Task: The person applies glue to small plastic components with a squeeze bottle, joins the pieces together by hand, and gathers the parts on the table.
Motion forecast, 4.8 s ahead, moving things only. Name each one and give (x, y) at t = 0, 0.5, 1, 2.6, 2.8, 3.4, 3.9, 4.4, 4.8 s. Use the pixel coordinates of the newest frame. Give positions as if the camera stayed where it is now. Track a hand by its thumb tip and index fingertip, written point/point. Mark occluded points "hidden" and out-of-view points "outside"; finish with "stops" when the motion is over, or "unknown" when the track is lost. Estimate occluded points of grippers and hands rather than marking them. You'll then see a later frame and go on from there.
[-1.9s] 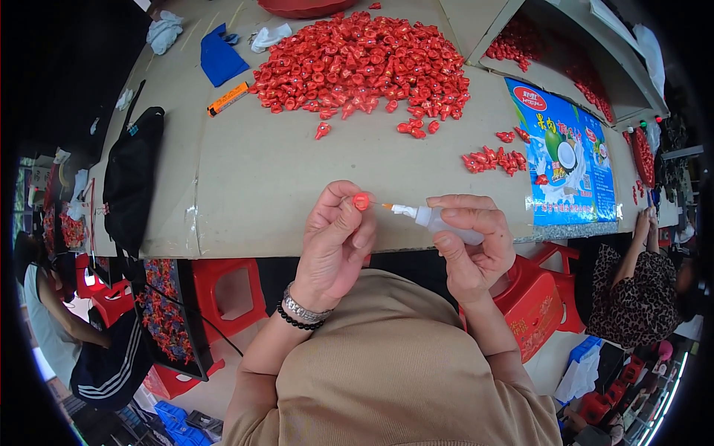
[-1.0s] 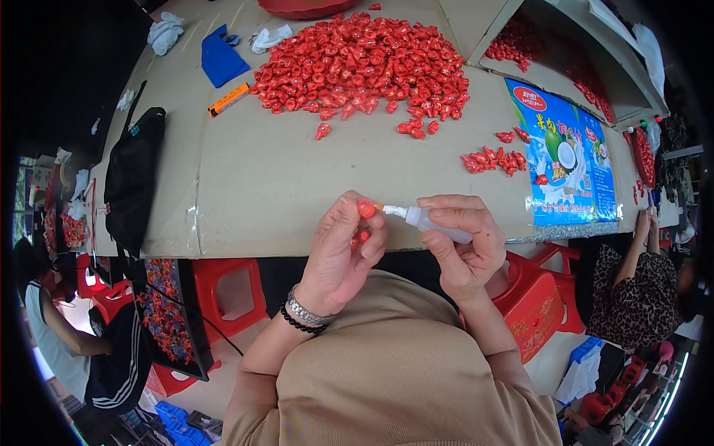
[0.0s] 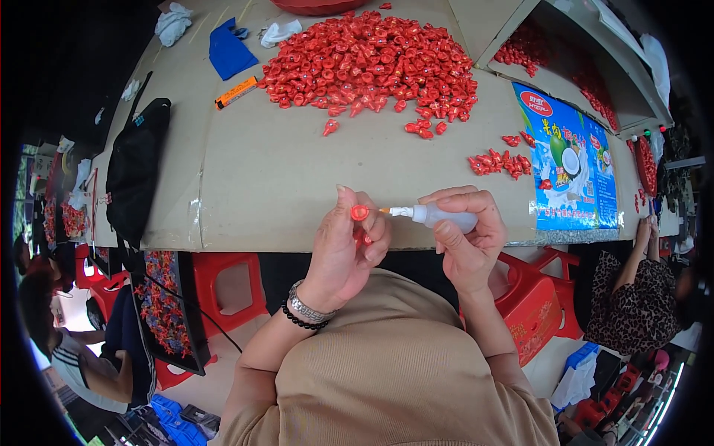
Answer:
translucent glue squeeze bottle: (441, 217) (441, 221) (437, 222) (445, 222) (445, 224) (438, 226) (444, 217) (474, 158) (461, 145)
right hand: (439, 219)/(446, 206) (439, 226)/(447, 209) (432, 227)/(440, 210) (439, 230)/(449, 212) (440, 231)/(450, 213) (434, 232)/(444, 216) (440, 223)/(453, 204) (459, 166)/(474, 140) (447, 145)/(459, 129)

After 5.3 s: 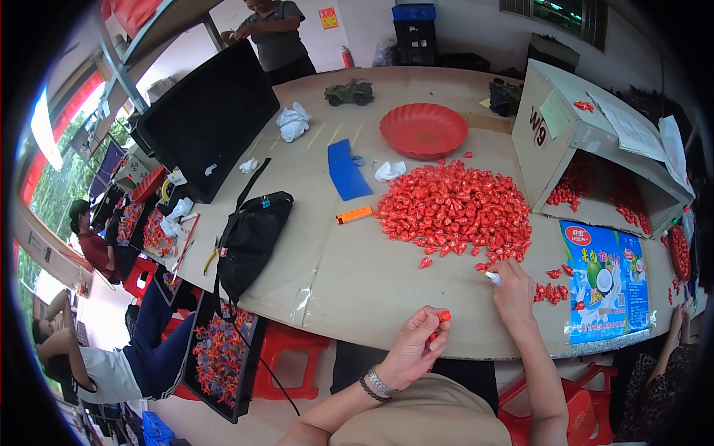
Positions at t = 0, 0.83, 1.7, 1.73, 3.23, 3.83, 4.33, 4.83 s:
translucent glue squeeze bottle: (495, 279) (510, 282) (497, 325) (496, 325) (484, 326) (485, 326) (552, 300) (559, 297)
red plastic cone piece: (444, 317) (450, 308) (453, 315) (453, 315) (457, 321) (460, 320) (526, 289) hidden
small red plastic cap piece: (481, 266) (483, 279) (466, 313) (466, 313) (464, 321) (466, 320) (534, 289) hidden
left hand: (431, 314)/(442, 319) (433, 305)/(445, 307) (437, 309)/(449, 317) (437, 309)/(448, 318) (447, 312)/(443, 327) (450, 311)/(444, 327) (449, 313)/(456, 309) (444, 312)/(463, 316)
right hand: (496, 279)/(496, 271) (489, 283)/(493, 277) (471, 318)/(478, 311) (470, 318)/(477, 310) (461, 322)/(466, 318) (462, 322)/(467, 318) (535, 294)/(540, 291) (542, 296)/(550, 281)

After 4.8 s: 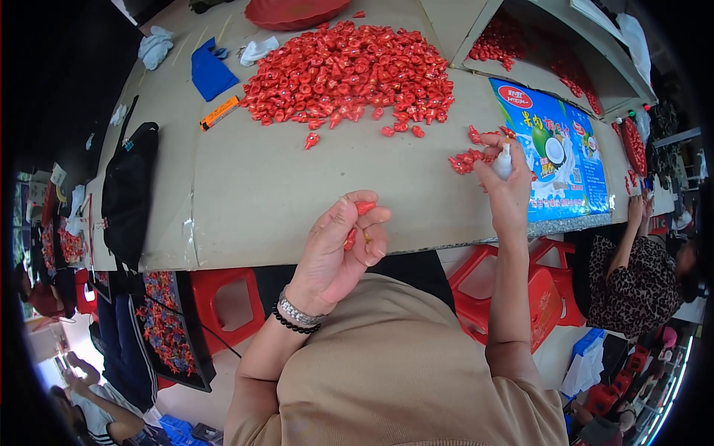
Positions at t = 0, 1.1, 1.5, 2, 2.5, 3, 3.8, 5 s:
translucent glue squeeze bottle: (503, 164) (406, 200) (431, 198) (432, 223) (420, 229) (423, 229) (430, 225) (432, 230)
red plastic cone piece: (365, 207) (350, 208) (350, 214) stops
left hand: (342, 199)/(371, 199) (337, 207)/(355, 197) (338, 212)/(355, 211) (330, 208)/(361, 216) (333, 209)/(365, 219) (336, 210)/(365, 219) (338, 211)/(363, 214) (352, 221)/(347, 209)
right hand: (479, 163)/(487, 144) (416, 206)/(404, 174) (433, 208)/(438, 180) (427, 230)/(435, 214) (410, 237)/(421, 223) (414, 236)/(424, 222) (419, 233)/(431, 218) (422, 236)/(435, 223)

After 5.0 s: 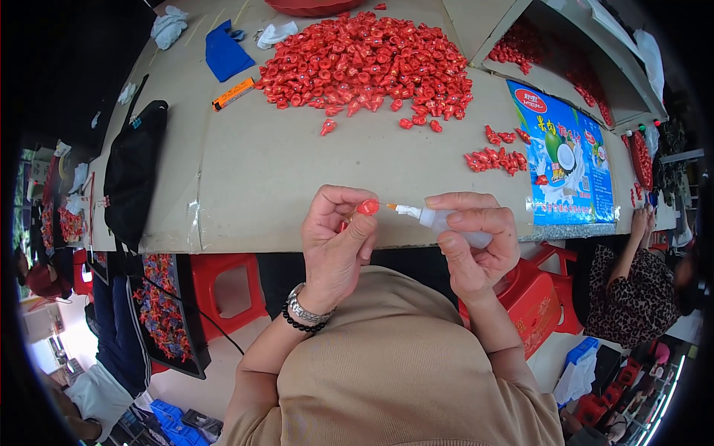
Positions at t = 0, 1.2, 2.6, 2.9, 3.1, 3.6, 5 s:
translucent glue squeeze bottle: (452, 224) (453, 213) (448, 217) (447, 216) (450, 216) (452, 215) (477, 172)
right hand: (442, 229)/(456, 217) (455, 213)/(466, 201) (446, 218)/(459, 208) (446, 218)/(459, 208) (448, 218)/(462, 207) (450, 217)/(464, 206) (468, 180)/(483, 153)

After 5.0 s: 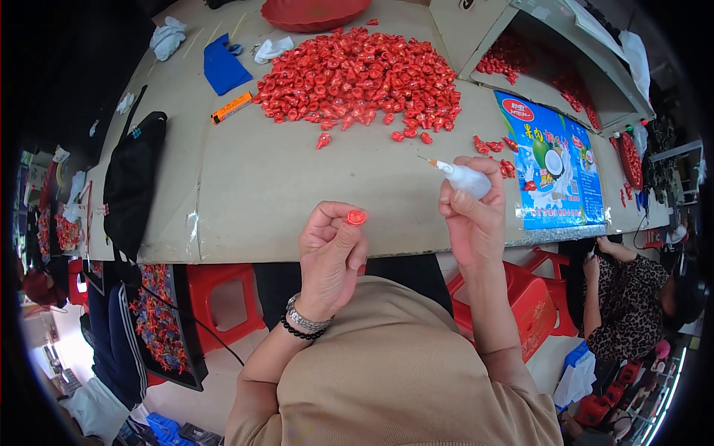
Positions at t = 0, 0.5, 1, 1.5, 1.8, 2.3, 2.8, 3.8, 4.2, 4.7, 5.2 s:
translucent glue squeeze bottle: (466, 180) (434, 132) (410, 142) (424, 185) (420, 203) (412, 218) (411, 225) (416, 207) (413, 218) (411, 224) (416, 215)
red plastic cone piece: (356, 216) (357, 221) (353, 212) (357, 210) (359, 210) (353, 215) (355, 220) (370, 209) (371, 215) stops
small red plastic cap piece: (397, 136) (397, 136) (391, 144) (372, 196) (365, 206) (353, 214) (354, 219) (378, 203) (377, 211) stops
left hand: (352, 220)/(353, 213) (347, 224)/(355, 218) (346, 216)/(354, 209) (345, 212)/(357, 209) (346, 212)/(359, 211) (332, 208)/(360, 222) (339, 210)/(362, 230) (360, 206)/(371, 227) (369, 217)/(367, 228) (369, 221)/(360, 232) (368, 213)/(370, 229)
right hand: (458, 188)/(472, 162) (418, 144)/(429, 123) (407, 143)/(406, 137) (388, 194)/(389, 185) (380, 209)/(385, 199) (370, 219)/(378, 208) (368, 224)/(377, 216) (383, 209)/(384, 205) (382, 221)/(390, 217) (378, 227)/(390, 220) (383, 213)/(386, 208)

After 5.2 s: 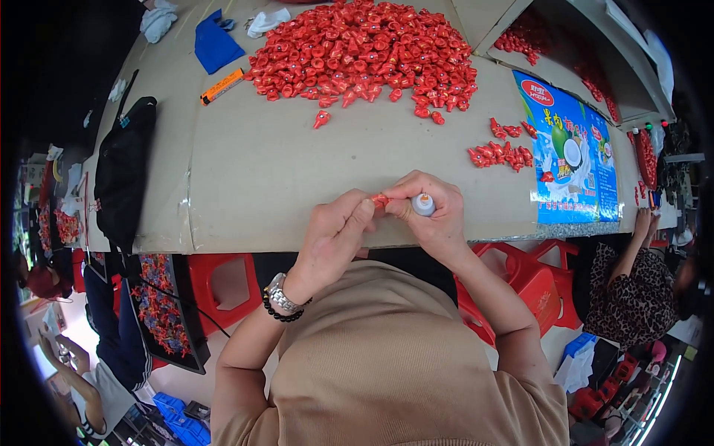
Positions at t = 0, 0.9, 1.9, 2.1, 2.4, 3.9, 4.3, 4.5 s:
translucent glue squeeze bottle: (423, 204) (417, 213) (516, 163) (515, 164) (531, 178) (430, 233) stops
red plastic cone piece: (376, 202) (376, 210) (476, 165) (463, 168) stops
small red plastic cap piece: (384, 201) (383, 212) (479, 162) (470, 171) stops
red plastic cone piece: hidden hidden (401, 221) (399, 207) (394, 208) (359, 212) stops
left hand: (369, 201)/(373, 217) (369, 204)/(372, 228) (402, 199)/(400, 199) (401, 217)/(407, 196) (387, 212)/(399, 202) (347, 203)/(361, 213) stops
right hand: (387, 201)/(390, 195) (383, 212)/(386, 205) (494, 153)/(494, 148) (486, 156)/(496, 136) (497, 180)/(512, 146) (413, 252)/(433, 227) (412, 252)/(432, 227) (417, 243)/(433, 225)

